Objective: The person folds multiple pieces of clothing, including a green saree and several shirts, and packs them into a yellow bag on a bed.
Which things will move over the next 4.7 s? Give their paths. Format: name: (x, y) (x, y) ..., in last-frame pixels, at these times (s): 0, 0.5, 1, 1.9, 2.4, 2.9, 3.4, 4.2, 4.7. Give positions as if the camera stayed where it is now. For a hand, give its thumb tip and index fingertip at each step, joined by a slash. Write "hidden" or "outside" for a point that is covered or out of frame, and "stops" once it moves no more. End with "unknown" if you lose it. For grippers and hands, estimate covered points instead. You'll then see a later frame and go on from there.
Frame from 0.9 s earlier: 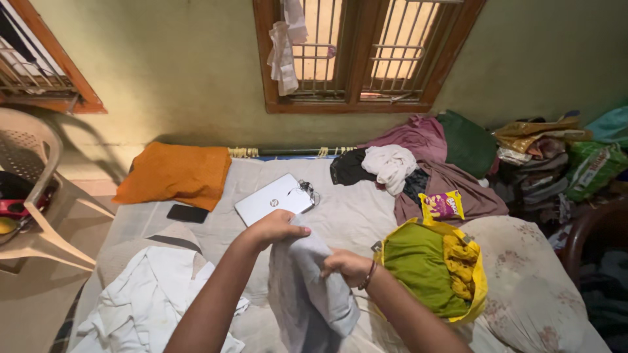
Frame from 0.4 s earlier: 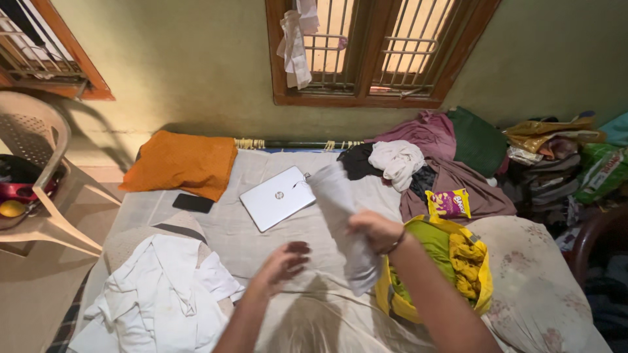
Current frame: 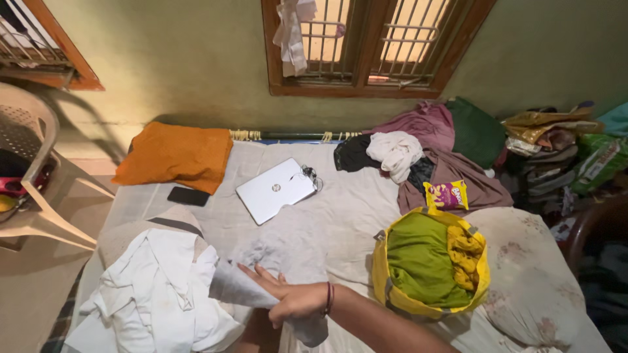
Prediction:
light grey shirt: (280, 270) (291, 277) (311, 262) (481, 194) (475, 214) (480, 219) (479, 219) (494, 207) (491, 234)
yellow bag: (430, 263) (430, 263) (430, 263) (430, 263) (428, 254) (433, 260) (436, 257) (447, 246) (441, 260)
left hand: (300, 254)/(306, 242) (291, 251)/(298, 236) (284, 249)/(291, 241) (378, 268)/(377, 268) (446, 275)/(445, 264) (463, 286)/(472, 272) (462, 285)/(469, 271) (432, 248)/(431, 239) (387, 239)/(391, 230)
right hand: (276, 323)/(246, 265) (322, 218)/(321, 201) (334, 276)/(326, 263) (458, 252)/(462, 220) (473, 272)/(469, 264) (485, 296)/(482, 292) (488, 291)/(485, 289) (438, 247)/(443, 231) (455, 266)/(454, 247)

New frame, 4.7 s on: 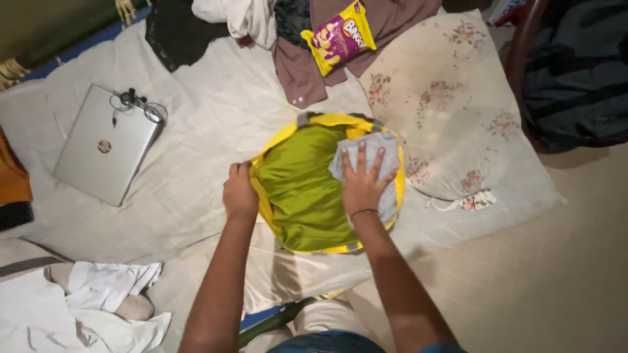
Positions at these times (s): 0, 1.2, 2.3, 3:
light grey shirt: (369, 176) (357, 179) (251, 342) (251, 342)
yellow bag: (326, 183) (321, 175) (268, 233) (268, 233)
left hand: (245, 183)/(248, 162) (354, 148)/(353, 146) outside outside
right hand: (349, 174)/(343, 149) (325, 169)/(333, 147) (233, 269)/(230, 252) outside

